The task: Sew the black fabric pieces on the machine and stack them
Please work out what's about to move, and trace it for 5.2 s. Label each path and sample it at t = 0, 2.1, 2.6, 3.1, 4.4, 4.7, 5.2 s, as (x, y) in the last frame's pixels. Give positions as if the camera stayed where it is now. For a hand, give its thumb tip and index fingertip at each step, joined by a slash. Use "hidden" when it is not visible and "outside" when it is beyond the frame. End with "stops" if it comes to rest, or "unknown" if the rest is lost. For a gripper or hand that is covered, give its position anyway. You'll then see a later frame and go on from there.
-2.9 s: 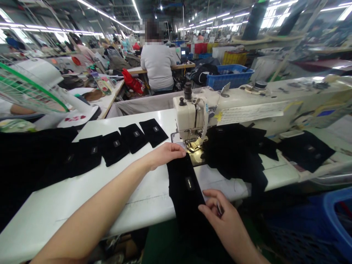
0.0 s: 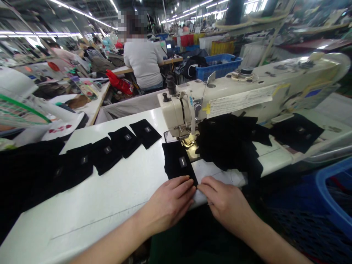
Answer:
black fabric piece with label: (178, 163) (164, 134) (163, 133) (159, 132) (134, 139) stops
black fabric piece with label: (145, 133) (145, 133) (145, 133) (137, 126) (109, 135) stops
left hand: (192, 200)/(199, 190) (180, 153)/(184, 150) (178, 149)/(182, 149) (162, 141)/(156, 130) (172, 157)/(174, 158) (171, 152)/(173, 155) (181, 150)/(179, 148)

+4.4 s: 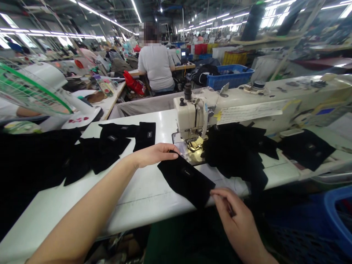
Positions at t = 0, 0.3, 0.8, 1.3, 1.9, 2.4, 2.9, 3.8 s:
black fabric piece with label: (186, 178) (182, 178) (184, 182) (185, 179) (184, 177) (184, 175) (184, 165) (182, 156)
left hand: (180, 156)/(181, 157) (179, 151)/(180, 155) (187, 151)/(186, 149) (187, 151)/(188, 151) (187, 150)/(188, 149) (186, 149)/(187, 147) (195, 204)/(201, 198) (194, 188)/(199, 181)
right hand: (214, 197)/(208, 192) (207, 186)/(202, 189) (201, 202)/(195, 197) (207, 198)/(198, 195) (206, 197)/(197, 194) (206, 195)/(196, 193) (219, 208)/(199, 192) (223, 141)/(223, 144)

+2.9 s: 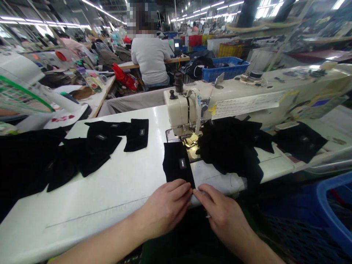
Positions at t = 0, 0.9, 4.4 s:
black fabric piece with label: (178, 164) (176, 154) (150, 134)
left hand: (190, 205)/(196, 198) (189, 187)/(194, 179) (193, 192)/(191, 177)
right hand: (214, 206)/(194, 191) (218, 137)/(218, 140) (205, 211)/(205, 186)

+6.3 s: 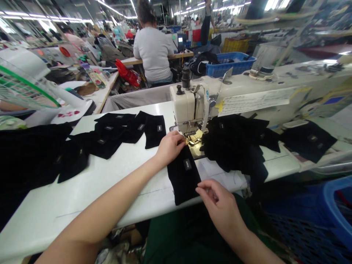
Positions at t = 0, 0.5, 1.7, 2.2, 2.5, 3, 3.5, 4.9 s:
black fabric piece with label: (184, 175) (183, 175) (184, 170) (184, 160) (183, 159) (181, 149) (179, 141) (171, 125)
left hand: (184, 143)/(185, 144) (186, 147)/(186, 148) (184, 144)/(187, 143) (195, 200)/(201, 194) (193, 197)/(200, 189) (192, 183)/(197, 176) (190, 170)/(194, 164) (185, 146)/(188, 143)
right hand: (200, 187)/(199, 187) (207, 196)/(196, 190) (206, 189)/(196, 187) (217, 200)/(198, 187) (212, 194)/(197, 184) (206, 177)/(195, 172) (212, 174)/(200, 167) (255, 121)/(255, 121)

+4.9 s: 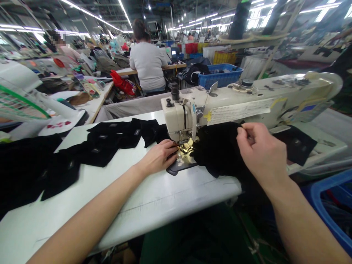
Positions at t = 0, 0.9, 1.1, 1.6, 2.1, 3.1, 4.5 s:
black fabric piece with label: (164, 135) (157, 133) (140, 136) (146, 143) stops
black fabric piece with label: (231, 143) (282, 131) (275, 152) (181, 215) (190, 192) (180, 190) (178, 180)
left hand: (178, 155)/(181, 151) (160, 147)/(163, 140) (149, 149)/(149, 145) (180, 174)/(181, 178) (183, 193)/(187, 184) (179, 157)/(178, 158) (178, 153)/(181, 151)
right hand: (241, 130)/(241, 129) (309, 110)/(317, 95) (288, 132)/(294, 125) outside/(192, 263) (210, 179)/(214, 184) (200, 209)/(196, 204) (200, 199)/(191, 197)

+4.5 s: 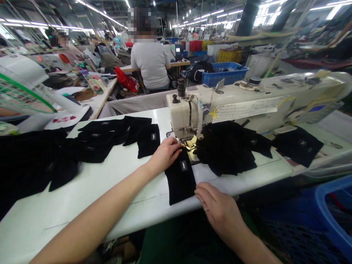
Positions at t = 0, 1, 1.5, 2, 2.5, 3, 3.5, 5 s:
black fabric piece with label: (180, 177) (178, 160) (175, 146) (169, 134) (166, 131) (163, 142) (157, 170) (124, 124)
left hand: (181, 150)/(184, 148) (189, 196)/(197, 188) (186, 173)/(190, 169) (182, 156)/(185, 154) (180, 153)/(184, 149) (170, 163)/(174, 157) (148, 196)/(154, 192) (116, 147)/(120, 147)
right hand: (203, 196)/(194, 194) (208, 195)/(193, 185) (199, 175)/(191, 170) (206, 183)/(193, 173) (214, 191)/(198, 179) (153, 172)/(150, 170) (161, 151)/(164, 150) (128, 119)/(133, 115)

